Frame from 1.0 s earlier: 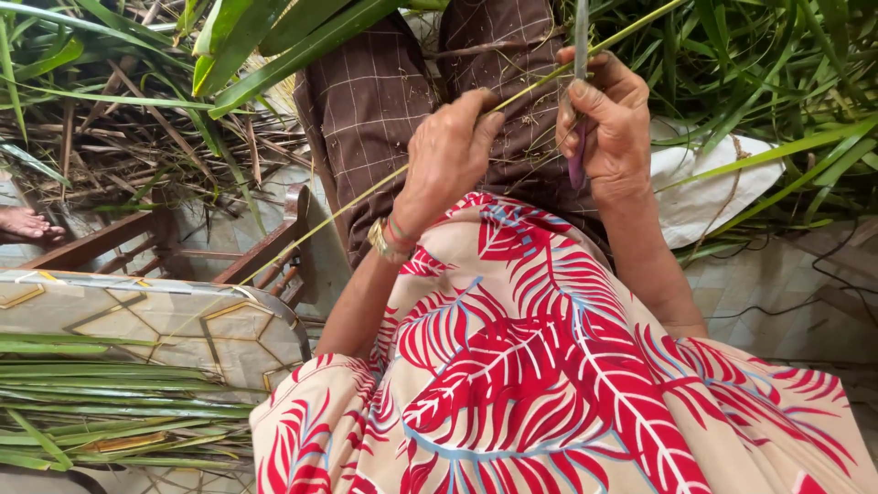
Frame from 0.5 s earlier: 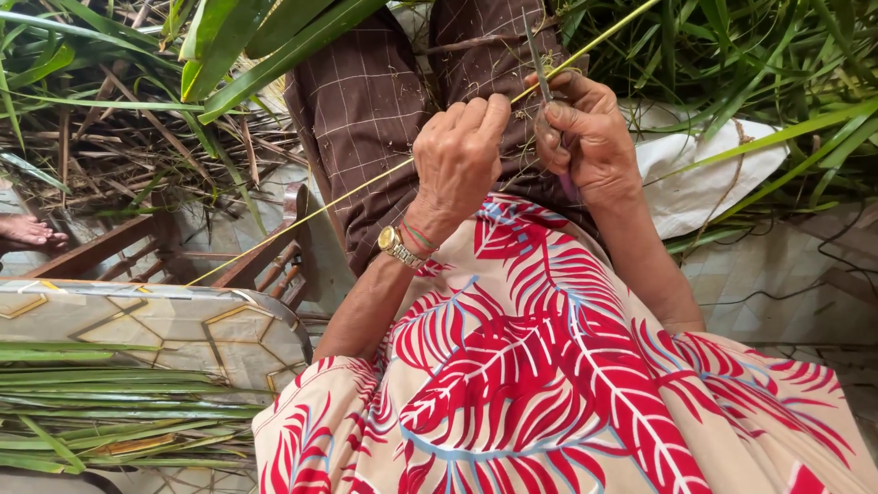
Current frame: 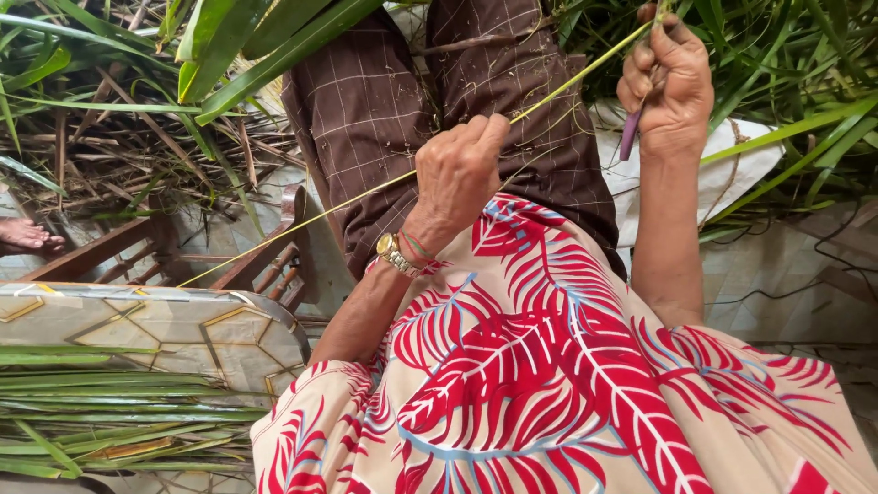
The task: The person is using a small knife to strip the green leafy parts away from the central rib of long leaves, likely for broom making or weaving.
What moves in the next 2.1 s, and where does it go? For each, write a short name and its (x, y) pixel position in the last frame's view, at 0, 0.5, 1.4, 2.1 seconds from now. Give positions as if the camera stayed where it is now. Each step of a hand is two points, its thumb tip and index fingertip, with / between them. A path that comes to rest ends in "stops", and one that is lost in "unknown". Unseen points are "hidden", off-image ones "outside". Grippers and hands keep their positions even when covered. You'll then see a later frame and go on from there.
small knife with purple handle: (650, 71) (687, 64) (660, 73) (547, 109)
long thin leaf rib: (473, 143) (461, 128) (485, 165) (481, 138)
left hand: (473, 134)/(494, 140) (484, 114)/(474, 120) (507, 154)/(510, 173) (500, 125)/(502, 123)
right hand: (651, 24)/(659, 23) (695, 12)/(709, 22) (666, 36)/(676, 29) (541, 115)/(524, 98)

